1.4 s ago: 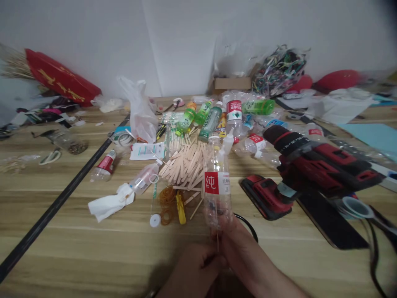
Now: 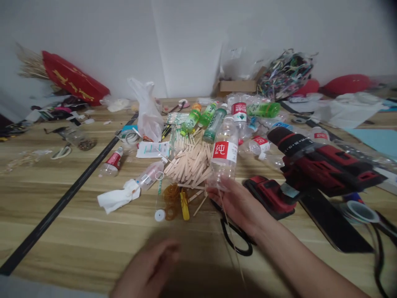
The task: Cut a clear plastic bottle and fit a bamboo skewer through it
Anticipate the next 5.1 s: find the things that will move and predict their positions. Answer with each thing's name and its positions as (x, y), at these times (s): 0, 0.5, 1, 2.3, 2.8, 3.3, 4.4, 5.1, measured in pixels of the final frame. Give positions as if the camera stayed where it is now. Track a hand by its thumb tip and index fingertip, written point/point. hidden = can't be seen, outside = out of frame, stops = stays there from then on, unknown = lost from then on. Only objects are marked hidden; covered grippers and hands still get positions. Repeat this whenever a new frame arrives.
clear plastic bottle with red and white label: (225, 153) (220, 150) (229, 142) (233, 146) (233, 148) (221, 164) (208, 206) (201, 245)
thin bamboo skewer: (230, 232) (228, 230) (218, 218) hidden hidden (203, 219) hidden (218, 219)
thin white plastic ring: hidden hidden hidden hidden hidden hidden (211, 150) (237, 194)
left hand: (179, 254)/(184, 250) (233, 213)/(239, 228) (226, 243)/(232, 258) unknown
right hand: (219, 175)/(213, 176) (218, 172)/(215, 172) (219, 169)/(221, 162) (226, 173)/(219, 162) (229, 170)/(220, 167) (214, 193)/(206, 182) (199, 254)/(194, 220) (238, 199)/(231, 187)

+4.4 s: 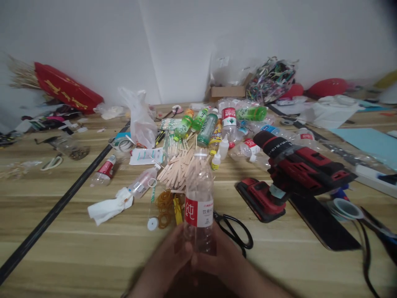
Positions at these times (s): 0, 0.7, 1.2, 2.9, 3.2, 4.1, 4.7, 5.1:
clear plastic bottle with red and white label: (199, 211) (191, 252) (187, 252) (187, 253) (186, 270) (181, 271) (194, 268) (197, 264)
thin bamboo skewer: hidden (210, 224) (210, 227) (196, 200) stops
black scissors: (227, 225) (227, 225) (227, 225) (227, 225) (227, 225) (266, 262) (260, 261) (259, 252)
thin white plastic ring: (201, 155) (226, 198) (224, 205) (225, 206) (213, 236) (215, 214) (223, 205) (223, 203)
left hand: (194, 243)/(200, 225) (170, 263)/(175, 280) (167, 267)/(176, 268) (172, 287)/(186, 232) (198, 291)/(205, 229) (213, 243)/(209, 214) (225, 239)/(214, 206) (224, 235)/(214, 197)
right hand: (189, 263)/(186, 226) (226, 203)/(221, 191) (224, 209)/(221, 192) (224, 211)/(222, 190) (213, 238)/(209, 230) (256, 280)/(250, 240) (241, 266)/(235, 231) (241, 264)/(232, 227)

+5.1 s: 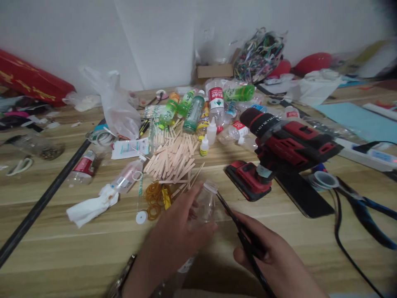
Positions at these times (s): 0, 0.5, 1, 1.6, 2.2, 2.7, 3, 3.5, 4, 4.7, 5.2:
clear plastic bottle with red and white label: (185, 252) (189, 238) (193, 234) (178, 249) (179, 256) (186, 235) (189, 237) (188, 243) (179, 245) (186, 244) (191, 234)
black scissors: (244, 236) (254, 234) (233, 238) (245, 233) (259, 236) (221, 216) (219, 216) (223, 196) (219, 194) (220, 190) (219, 204)
thin white plastic ring: (210, 189) (209, 198) (200, 191) (197, 192) (203, 203) (189, 171) (191, 170) (194, 172) (189, 171) stops
left hand: (211, 221)/(202, 184) (200, 230)/(203, 191) (201, 223)/(191, 186) (196, 225)/(189, 188) (197, 243)/(196, 194) (199, 199)/(181, 170) (200, 200)/(182, 170) (200, 205)/(187, 173) (192, 193)/(191, 183) (198, 187)/(199, 200) (200, 187)/(195, 185)
right hand: (229, 245)/(221, 210) (248, 256)/(222, 224) (214, 238)/(205, 214) (230, 246)/(213, 210) (247, 248)/(227, 233) (198, 208)/(195, 199) (197, 208)/(195, 195) (221, 199)/(217, 178) (216, 194)/(213, 179) (222, 191)/(215, 176) (206, 201)/(200, 193)

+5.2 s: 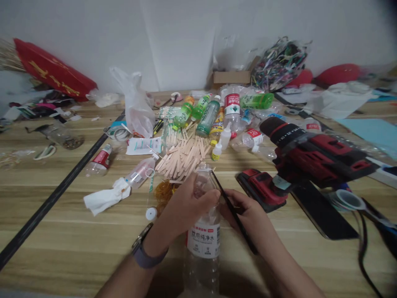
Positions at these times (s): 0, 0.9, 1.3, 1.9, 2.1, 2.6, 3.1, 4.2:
clear plastic bottle with red and white label: (203, 237) (201, 249) (194, 247) (182, 252) (176, 258) (150, 267) (167, 286) (166, 271)
black scissors: (232, 210) (224, 224) (224, 233) (227, 232) (232, 237) (238, 228) (220, 208) (241, 223)
thin white plastic ring: (203, 171) (196, 183) (197, 186) (196, 182) (196, 187) (180, 187) (209, 227) (198, 191)
left hand: (215, 191)/(209, 188) (211, 192)/(205, 190) (210, 191)/(200, 197) (199, 181)/(196, 202) (201, 191)/(195, 207) (179, 180)/(185, 202) (203, 216)/(211, 252) (198, 184)/(202, 210)
right hand: (219, 205)/(212, 196) (222, 218)/(210, 205) (211, 228)/(204, 213) (206, 229)/(203, 217) (212, 237)/(205, 223) (239, 220)/(227, 204) (225, 212)/(223, 196) (220, 210)/(200, 187)

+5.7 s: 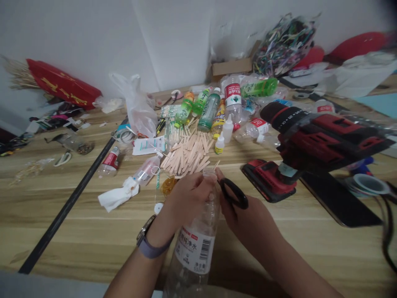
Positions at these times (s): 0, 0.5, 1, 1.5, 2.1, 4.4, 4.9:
clear plastic bottle with red and white label: (194, 247) (189, 245) (187, 248) (190, 250) (189, 249) (189, 272) (206, 261)
black scissors: (231, 192) (243, 203) (234, 226) (232, 228) (246, 230) (244, 244) (242, 247)
thin white plastic ring: (210, 175) (212, 177) (214, 185) (215, 186) (216, 185) (223, 207) (226, 208)
left hand: (215, 175)/(208, 195) (208, 177)/(212, 189) (215, 187)/(212, 200) (219, 190)/(216, 204) (223, 211)/(221, 199) (222, 234)/(223, 221) (233, 235)/(231, 223)
right hand: (225, 193)/(212, 172) (231, 197)/(216, 172) (253, 202)/(221, 168) (253, 206)/(224, 168) (255, 204)/(231, 182) (266, 244)/(231, 200) unknown

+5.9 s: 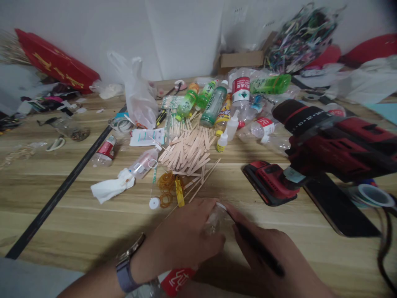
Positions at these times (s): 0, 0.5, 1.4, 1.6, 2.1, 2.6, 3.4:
clear plastic bottle with red and white label: (180, 272) (167, 260) (180, 271) (186, 273) (164, 281) (167, 210) (235, 166)
black scissors: (253, 242) (227, 209) (226, 200) stops
thin white plastic ring: (221, 206) (219, 215) (214, 231) (219, 231) (234, 232) (242, 231) (255, 229)
left hand: (220, 238)/(230, 216) (210, 234)/(212, 217) (218, 279)/(210, 259) outside/(219, 271) (208, 285)/(216, 276) (165, 206)/(174, 177) (249, 161)/(238, 138)
right hand: (241, 241)/(220, 211) (236, 211)/(227, 192) (214, 216)/(209, 236) (225, 227)/(216, 243) (240, 208)/(237, 229) (226, 224)/(228, 225) (337, 246)/(324, 239)

